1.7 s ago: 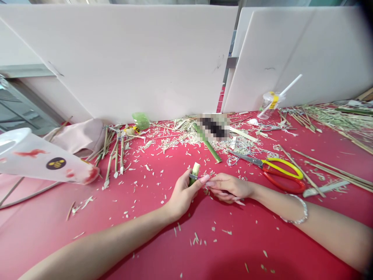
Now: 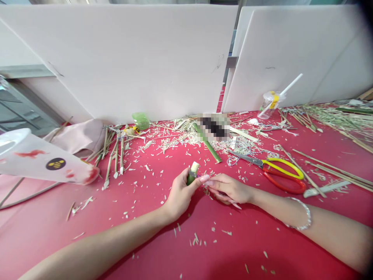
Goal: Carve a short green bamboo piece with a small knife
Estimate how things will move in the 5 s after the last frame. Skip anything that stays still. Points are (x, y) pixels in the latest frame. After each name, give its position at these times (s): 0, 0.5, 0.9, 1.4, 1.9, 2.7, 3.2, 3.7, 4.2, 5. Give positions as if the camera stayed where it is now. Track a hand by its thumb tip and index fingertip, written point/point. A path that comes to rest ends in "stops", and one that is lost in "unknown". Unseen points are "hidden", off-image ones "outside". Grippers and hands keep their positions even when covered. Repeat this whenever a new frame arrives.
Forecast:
small knife with dark red handle: (209, 180) (209, 179) (208, 180) (208, 179) (210, 182) (209, 182) (209, 180) (209, 182) (209, 180) (216, 173)
left hand: (206, 175)/(192, 183) (206, 171)/(194, 181) (203, 172)/(194, 181) (204, 172)/(194, 182) (204, 177)/(195, 183) (205, 176)/(194, 184) (206, 173)/(194, 183) (204, 174)/(192, 183) (204, 173)/(189, 183) (204, 172)/(199, 179)
right hand: (206, 182)/(219, 196) (205, 179)/(217, 195) (206, 178)/(218, 194) (206, 179)/(219, 193) (209, 182)/(225, 192) (207, 183)/(221, 195) (207, 181)/(219, 197) (206, 182)/(220, 195) (206, 180)/(219, 194) (214, 168)/(218, 186)

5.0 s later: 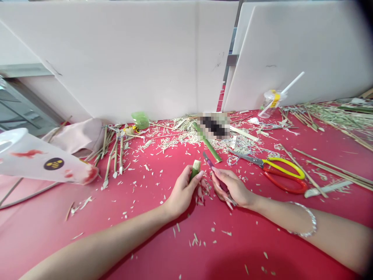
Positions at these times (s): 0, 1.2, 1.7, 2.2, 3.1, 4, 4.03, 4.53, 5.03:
small knife with dark red handle: (216, 173) (208, 178) (209, 179) (208, 180) (209, 178) (209, 179) (209, 179) (209, 177) (207, 181)
left hand: (204, 172)/(198, 179) (206, 173)/(200, 180) (206, 173)/(192, 184) (205, 172)/(195, 183) (207, 172)/(191, 184) (207, 174)/(193, 184) (207, 173)/(192, 184) (207, 173)/(190, 185) (206, 174)/(201, 178)
right hand: (214, 168)/(218, 187) (205, 178)/(217, 195) (206, 178)/(218, 197) (205, 179)/(218, 196) (207, 176)/(218, 197) (206, 179)/(217, 196) (206, 179)/(217, 196) (206, 179)/(216, 196) (204, 182)/(218, 196)

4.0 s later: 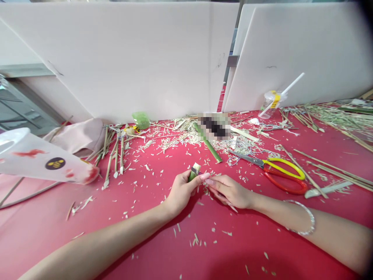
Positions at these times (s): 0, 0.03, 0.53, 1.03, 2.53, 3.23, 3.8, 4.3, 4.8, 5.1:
left hand: (208, 174)/(193, 184) (208, 174)/(193, 184) (207, 173)/(191, 185) (206, 174)/(201, 178) (206, 173)/(205, 180) (204, 175)/(205, 171) (206, 173)/(191, 185) (203, 173)/(202, 177) unknown

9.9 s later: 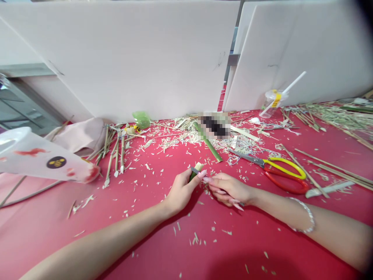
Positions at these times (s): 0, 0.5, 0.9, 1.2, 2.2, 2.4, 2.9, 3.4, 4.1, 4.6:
left hand: (204, 172)/(199, 182) (206, 172)/(194, 183) (206, 172)/(196, 181) (205, 171)/(196, 181) (207, 173)/(193, 185) (206, 174)/(195, 184) (206, 174)/(197, 183) (206, 172)/(196, 182) (207, 172)/(195, 183) (207, 174)/(198, 184)

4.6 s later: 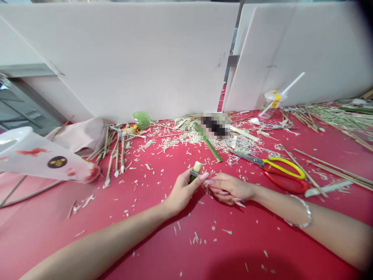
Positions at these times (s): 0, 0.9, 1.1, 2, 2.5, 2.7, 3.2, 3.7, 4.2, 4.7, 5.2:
short green bamboo piece with pale carved tip: (195, 171) (195, 171) (195, 171) (195, 168) (196, 167) (195, 168) (195, 170) (206, 184) (205, 183) (202, 174) (197, 169)
small knife with dark red handle: (210, 180) (210, 180) (210, 180) (210, 176) (211, 176) (210, 176) (214, 172) (224, 163) (222, 166) (228, 157) (214, 166)
left hand: (208, 174)/(198, 183) (206, 173)/(197, 183) (207, 174)/(198, 184) (206, 171)/(198, 178) (206, 169)/(199, 176) (206, 171)/(198, 178) (207, 171)/(198, 179) (211, 188)/(212, 189) (215, 187)/(211, 188) (211, 178)/(204, 183) (205, 171)/(201, 176)
right hand: (207, 181)/(221, 192) (206, 180)/(221, 192) (206, 182)/(222, 193) (208, 175)/(218, 192) (208, 173)/(214, 190) (206, 174)/(216, 193) (213, 168)/(217, 185) (209, 177)/(223, 177) (210, 177)/(213, 176) (218, 164)/(221, 174) (210, 171)/(217, 179)

